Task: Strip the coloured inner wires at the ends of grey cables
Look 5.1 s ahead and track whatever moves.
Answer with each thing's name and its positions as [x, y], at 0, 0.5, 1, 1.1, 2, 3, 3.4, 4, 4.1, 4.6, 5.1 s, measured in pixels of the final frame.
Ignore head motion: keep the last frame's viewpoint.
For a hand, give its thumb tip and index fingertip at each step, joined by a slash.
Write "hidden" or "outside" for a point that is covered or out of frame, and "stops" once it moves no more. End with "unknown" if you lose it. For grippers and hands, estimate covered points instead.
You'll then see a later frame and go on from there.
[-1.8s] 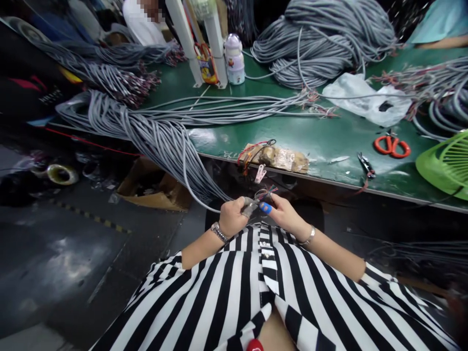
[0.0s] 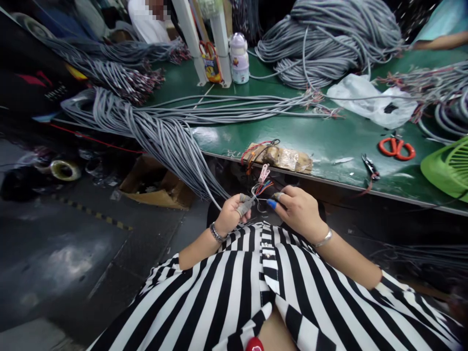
grey cable with coloured inner wires: [219, 207] [219, 212] [216, 202] [218, 205] [220, 210] [218, 198] [217, 202] [218, 201] [219, 201] [216, 203] [221, 197]
thin black stripping tool: hidden hidden hidden hidden hidden hidden [260, 193] [286, 197] [280, 202] hidden hidden
left hand: [254, 203]/[250, 206] [252, 210]/[253, 207] [244, 198]/[242, 198] [249, 202]/[246, 202] [249, 209]/[250, 205] [235, 209]/[239, 212] [248, 222]/[245, 225] [253, 215]/[253, 217] [254, 214]/[255, 215] [251, 211]/[250, 212] [249, 210]/[249, 213]
right hand: [272, 201]/[279, 205] [270, 208]/[276, 209] [264, 199]/[267, 202] [259, 197]/[258, 201] [262, 207]/[268, 204] [245, 209]/[238, 191] [247, 208]/[252, 210] [269, 211]/[277, 215] [264, 221]/[271, 223] [255, 212]/[261, 211] [269, 187]/[276, 192]

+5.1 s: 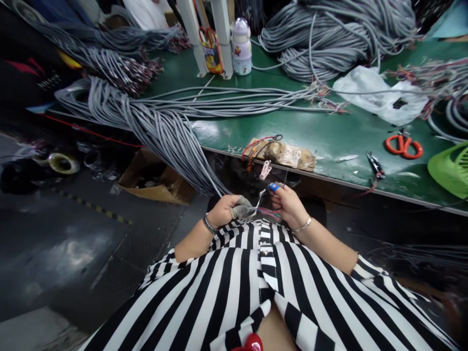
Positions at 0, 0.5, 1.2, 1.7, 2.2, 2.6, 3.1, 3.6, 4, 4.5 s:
grey cable with coloured inner wires: [220, 194] [217, 181] [223, 181] [226, 183] [219, 195] [220, 193] [218, 182] [223, 183] [224, 185] [218, 195]
left hand: [249, 208]/[249, 211] [248, 181]/[248, 184] [255, 182]/[253, 188] [257, 188]/[254, 194] [251, 208]/[249, 210] [249, 209]/[248, 212] [251, 183]/[250, 186] [257, 181]/[254, 186] [258, 184]/[254, 190] [243, 200]/[246, 203]
right hand: [270, 184]/[277, 189] [275, 165]/[271, 176] [271, 157]/[265, 173] [280, 160]/[268, 175] [271, 187]/[265, 203] [268, 184]/[275, 191] [269, 162]/[269, 176] [272, 156]/[264, 171] [273, 159]/[267, 173] [270, 182]/[267, 188]

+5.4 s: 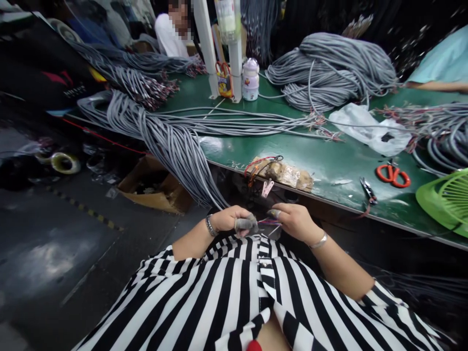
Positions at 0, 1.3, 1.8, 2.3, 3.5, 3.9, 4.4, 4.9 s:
grey cable with coloured inner wires: [220, 206] [221, 190] [223, 196] [210, 206] [221, 198] [213, 208] [207, 210] hidden
left hand: [254, 225]/[249, 233] [262, 201]/[259, 201] [258, 209]/[258, 209] [245, 224]/[247, 221] [259, 207]/[253, 210] [248, 222]/[246, 221] [230, 207]/[233, 208] [237, 189]/[239, 182]
right hand: [276, 217]/[270, 216] [271, 179]/[268, 190] [280, 181]/[272, 194] [274, 190]/[270, 199] [273, 177]/[264, 187] [279, 183]/[269, 195] [279, 191]/[270, 204] unknown

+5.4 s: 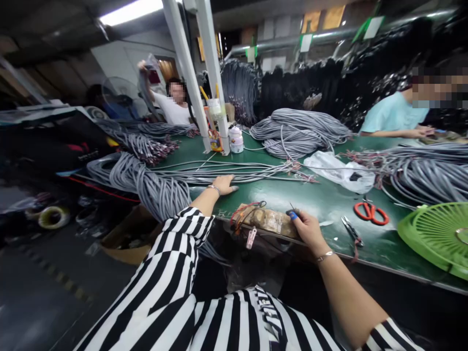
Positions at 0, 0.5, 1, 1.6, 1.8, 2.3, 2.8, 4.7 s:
grey cable with coloured inner wires: hidden hidden hidden [256, 192] [258, 193] [249, 155] [269, 181] [178, 278]
grey cable with coloured inner wires: hidden hidden hidden [257, 189] [259, 190] [249, 152] [268, 178] [186, 270]
thin black stripping tool: [292, 209] [292, 209] [295, 206] [297, 207] [297, 207] [295, 207] [302, 207] hidden
left hand: [237, 187]/[234, 177] [235, 183]/[230, 184] [244, 180]/[245, 177] [249, 198]/[252, 195] [249, 198]/[252, 194] [247, 166]/[244, 168] [269, 193]/[267, 188] [202, 299]/[208, 281]
right hand: [290, 214]/[289, 219] [290, 213]/[293, 222] [293, 212]/[294, 220] [294, 212]/[293, 219] [294, 212]/[292, 218] [294, 213]/[292, 218] [297, 212]/[294, 216] [311, 192]/[314, 193]

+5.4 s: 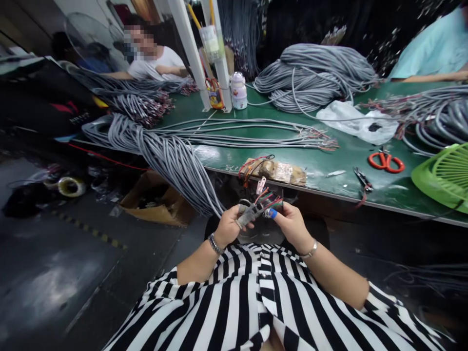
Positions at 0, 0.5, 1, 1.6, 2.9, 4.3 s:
grey cable with coloured inner wires: [220, 212] [240, 220] [231, 230] [221, 209] [209, 216] [215, 215]
grey cable with coloured inner wires: [223, 209] [180, 222] hidden hidden hidden hidden
thin black stripping tool: hidden hidden [268, 220] hidden [255, 200] [255, 202]
left hand: [254, 214]/[250, 215] [118, 223]/[145, 211] unknown
right hand: [268, 210]/[267, 209] [275, 216]/[275, 213] [258, 233]/[259, 235] [267, 216]/[270, 217] [242, 211]/[245, 206] [243, 210]/[251, 217]

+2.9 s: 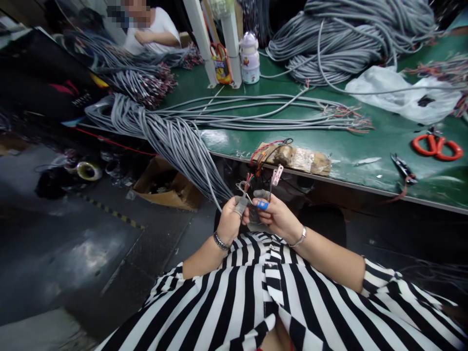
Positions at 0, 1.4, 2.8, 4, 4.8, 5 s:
left hand: [247, 198]/[246, 205] [258, 234]/[257, 230] [236, 217]/[242, 221] [258, 227]/[258, 228] [251, 224]/[251, 227] [261, 234]/[262, 233]
right hand: [256, 204]/[258, 198] [255, 202]/[263, 208] [287, 199]/[284, 201] [278, 206]/[273, 204] [262, 219]/[260, 222] [272, 201]/[279, 211]

